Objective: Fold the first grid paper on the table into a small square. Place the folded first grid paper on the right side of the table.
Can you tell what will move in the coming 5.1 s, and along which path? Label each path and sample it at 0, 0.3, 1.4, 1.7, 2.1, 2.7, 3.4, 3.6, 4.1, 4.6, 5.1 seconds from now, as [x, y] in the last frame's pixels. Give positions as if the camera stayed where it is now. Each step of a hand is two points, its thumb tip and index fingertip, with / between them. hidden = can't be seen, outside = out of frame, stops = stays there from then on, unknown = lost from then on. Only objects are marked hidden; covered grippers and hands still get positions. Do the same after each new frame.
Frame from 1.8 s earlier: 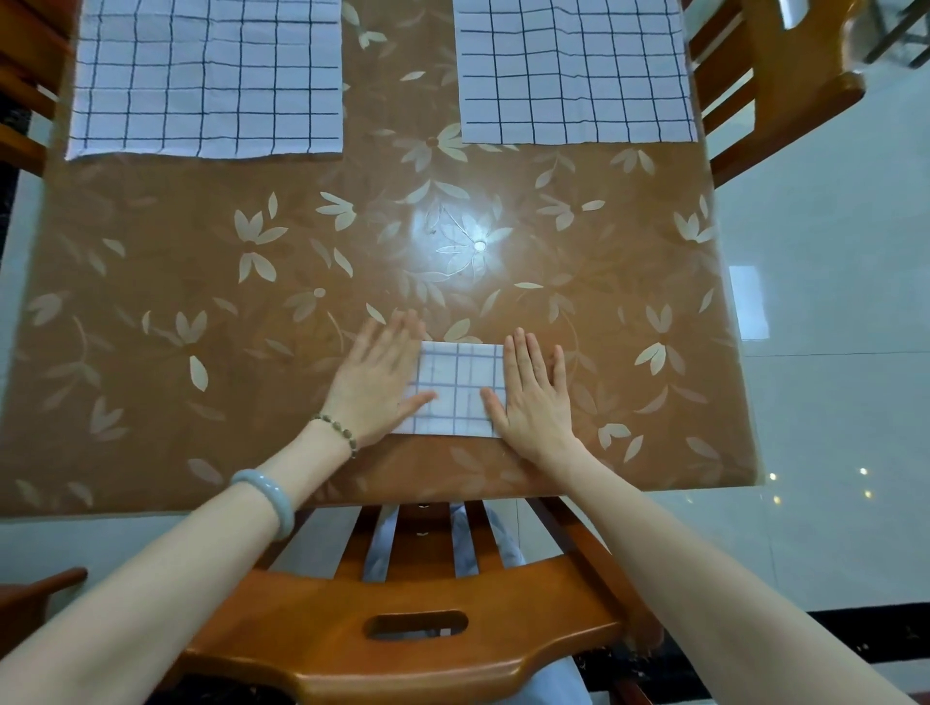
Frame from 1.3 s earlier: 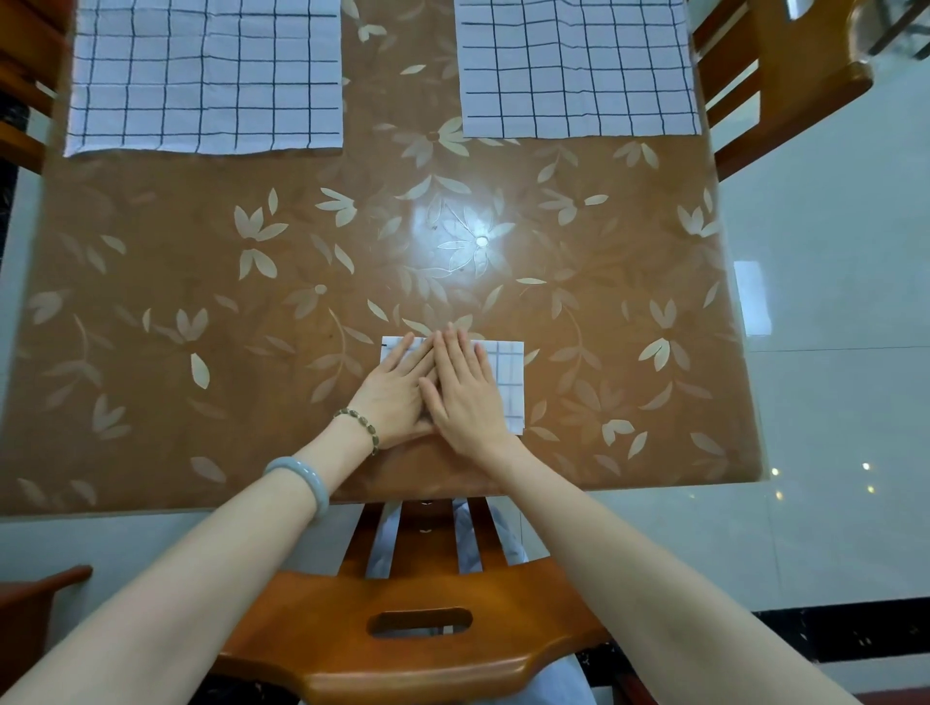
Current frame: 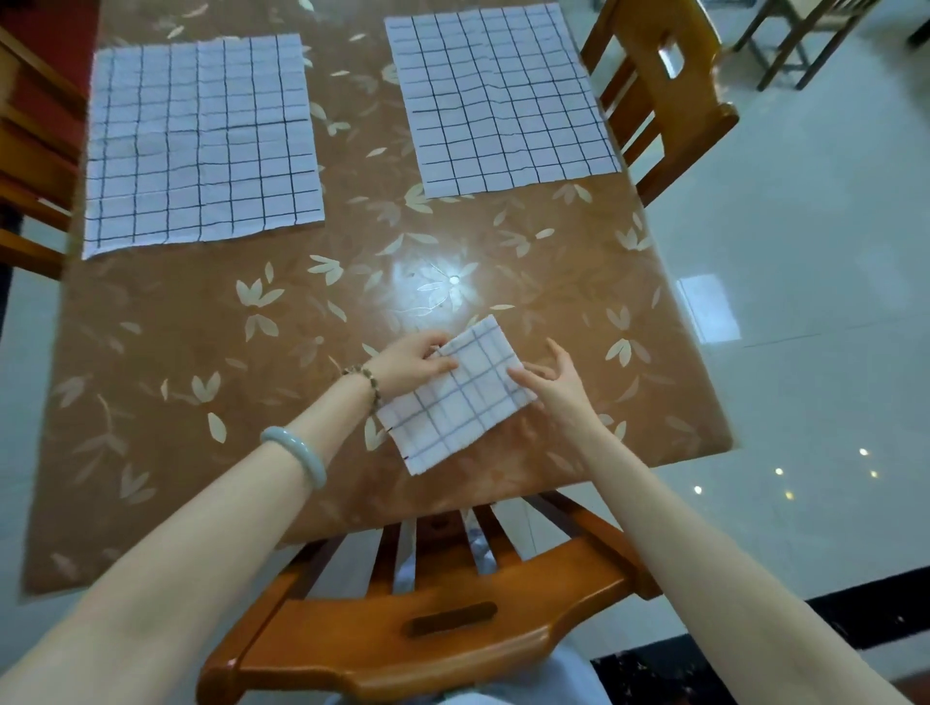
white grid-patterned cloth: [455, 395] [476, 395] [814, 413] [871, 390] [896, 267] [869, 88] outside outside outside outside outside
left hand: [461, 358]/[462, 360] [457, 357]/[461, 354] [802, 402]/[806, 392] [873, 378]/[870, 370] [906, 247]/[887, 236] [887, 51]/[864, 52] outside outside outside outside outside
right hand: [505, 367]/[537, 344] [524, 362]/[492, 366] [853, 417]/[844, 412] [922, 395]/[898, 387] outside/[926, 266] [922, 76]/[900, 82] outside outside outside outside outside

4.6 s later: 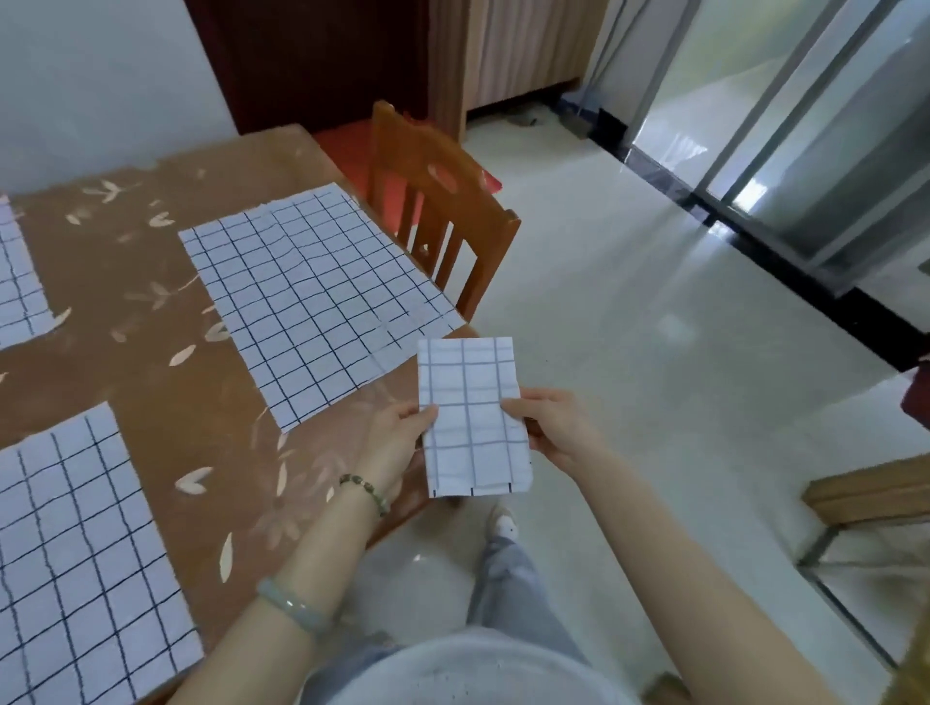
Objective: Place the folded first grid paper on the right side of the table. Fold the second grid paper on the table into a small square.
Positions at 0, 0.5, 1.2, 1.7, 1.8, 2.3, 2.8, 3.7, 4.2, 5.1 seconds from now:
white grid-patterned cloth: [472, 416] [479, 388] [467, 382] stops
left hand: [435, 411]/[440, 411] [460, 392]/[464, 402] [491, 415]/[438, 352] [485, 409]/[432, 347] [468, 388]/[414, 341] [426, 307]/[302, 291] [414, 453]/[172, 560] unknown
right hand: [504, 412]/[499, 409] [500, 370]/[508, 362] [468, 383]/[451, 337] [472, 383]/[448, 344] [470, 364]/[448, 336] [443, 289]/[392, 209] [423, 420]/[290, 309] unknown

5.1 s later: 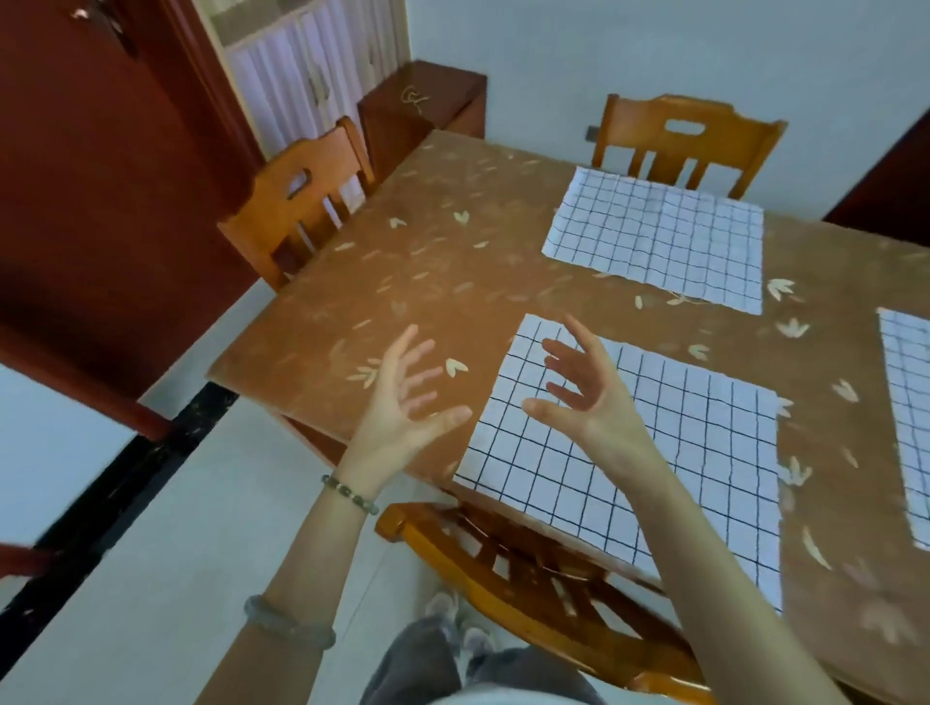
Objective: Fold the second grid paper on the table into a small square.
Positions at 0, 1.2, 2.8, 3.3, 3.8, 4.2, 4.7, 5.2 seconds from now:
white grid-patterned cloth: [636, 443] [636, 443] [623, 387] [604, 407] [596, 417] [594, 421] stops
left hand: [473, 411]/[417, 325] [563, 354]/[550, 331] [535, 292]/[536, 282] [483, 351]/[495, 352] [476, 388]/[476, 381] [469, 396]/[471, 390] [470, 409]/[470, 402] [465, 409]/[464, 395]
right hand: [519, 403]/[560, 316] [757, 407]/[768, 387] [806, 381]/[811, 378] [760, 473]/[745, 467] [730, 497]/[738, 495] [732, 510]/[731, 506] [731, 514]/[723, 503] [731, 516]/[724, 507]

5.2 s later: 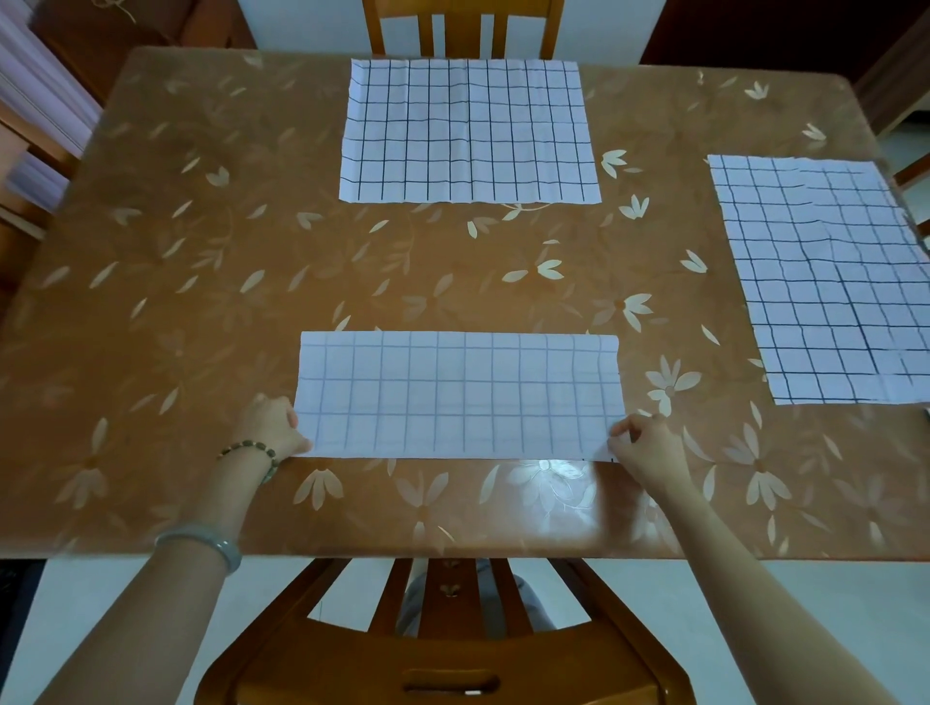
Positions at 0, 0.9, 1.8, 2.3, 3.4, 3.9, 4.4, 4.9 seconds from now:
left hand: [303, 446]/[294, 431] [450, 363]/[444, 341] [416, 345]/[391, 309] [437, 358]/[415, 323] [337, 356]/[320, 357] [330, 358]/[330, 361] [314, 366]/[314, 366] [376, 324]/[384, 296]
right hand: [616, 443]/[608, 438] [455, 371]/[458, 348] [505, 343]/[522, 309] [465, 361]/[487, 336] [569, 359]/[590, 329] [545, 383]/[534, 342] [458, 414]/[458, 356] [459, 421]/[462, 338]

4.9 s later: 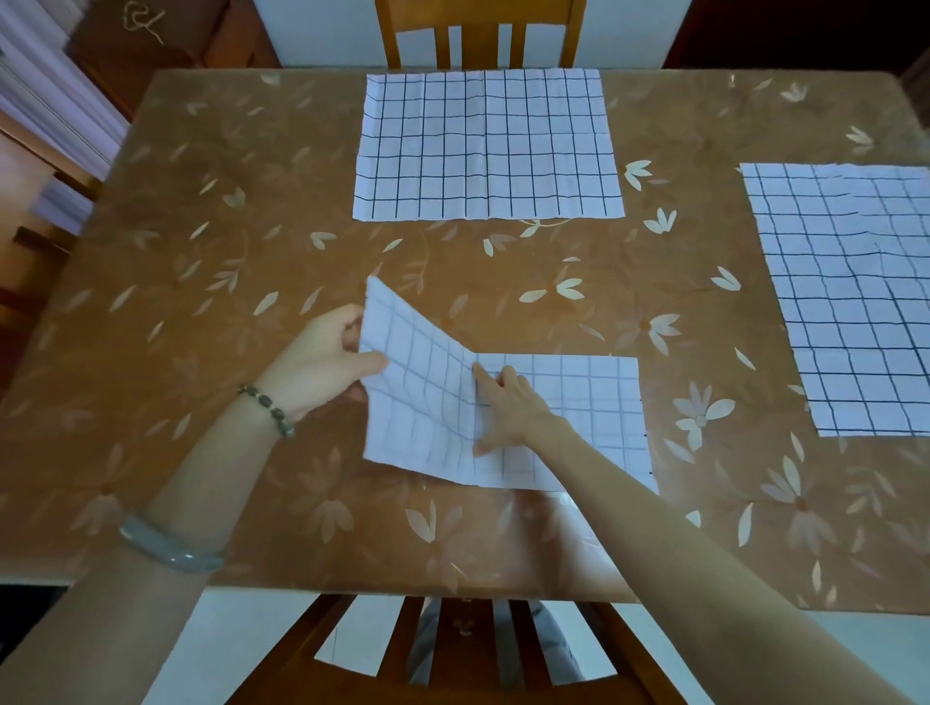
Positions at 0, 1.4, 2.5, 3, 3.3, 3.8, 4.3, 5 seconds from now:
white grid-patterned cloth: [487, 419] [563, 424] stops
left hand: [384, 358]/[393, 328] [531, 417]/[508, 364] [536, 428]/[508, 375] [520, 409]/[492, 356] [614, 414]/[585, 359] [528, 415]/[497, 375] [605, 418]/[567, 367] [501, 398]/[460, 370]
right hand: [473, 451]/[477, 362] [634, 402]/[638, 395] [531, 396]/[532, 373] [621, 394]/[636, 367] stops

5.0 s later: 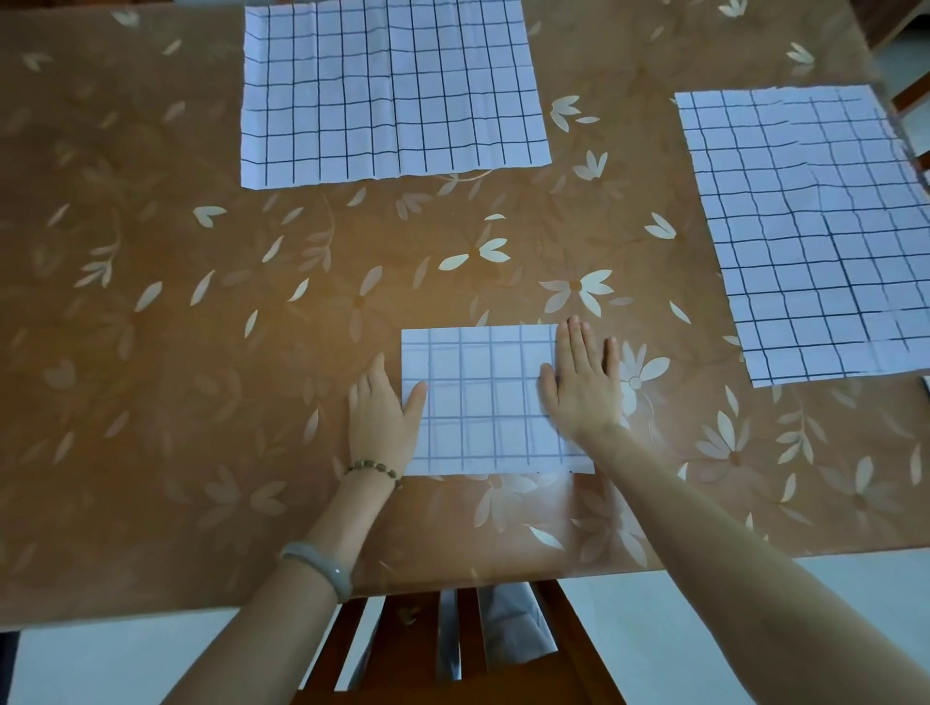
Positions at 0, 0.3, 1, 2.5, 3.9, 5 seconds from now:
white grid-patterned cloth: [494, 398] [498, 398] [454, 430] [503, 420] [511, 441] [517, 435]
left hand: [420, 380]/[375, 352] [443, 379]/[431, 388] [406, 429]/[402, 428] [500, 380]/[503, 382] [444, 383]/[438, 396] [454, 385]/[441, 388]
right hand: [552, 364]/[569, 328] [552, 365]/[567, 328] [456, 441]/[451, 360] [524, 357]/[519, 374] [524, 382]/[530, 394] [538, 376]/[536, 379]

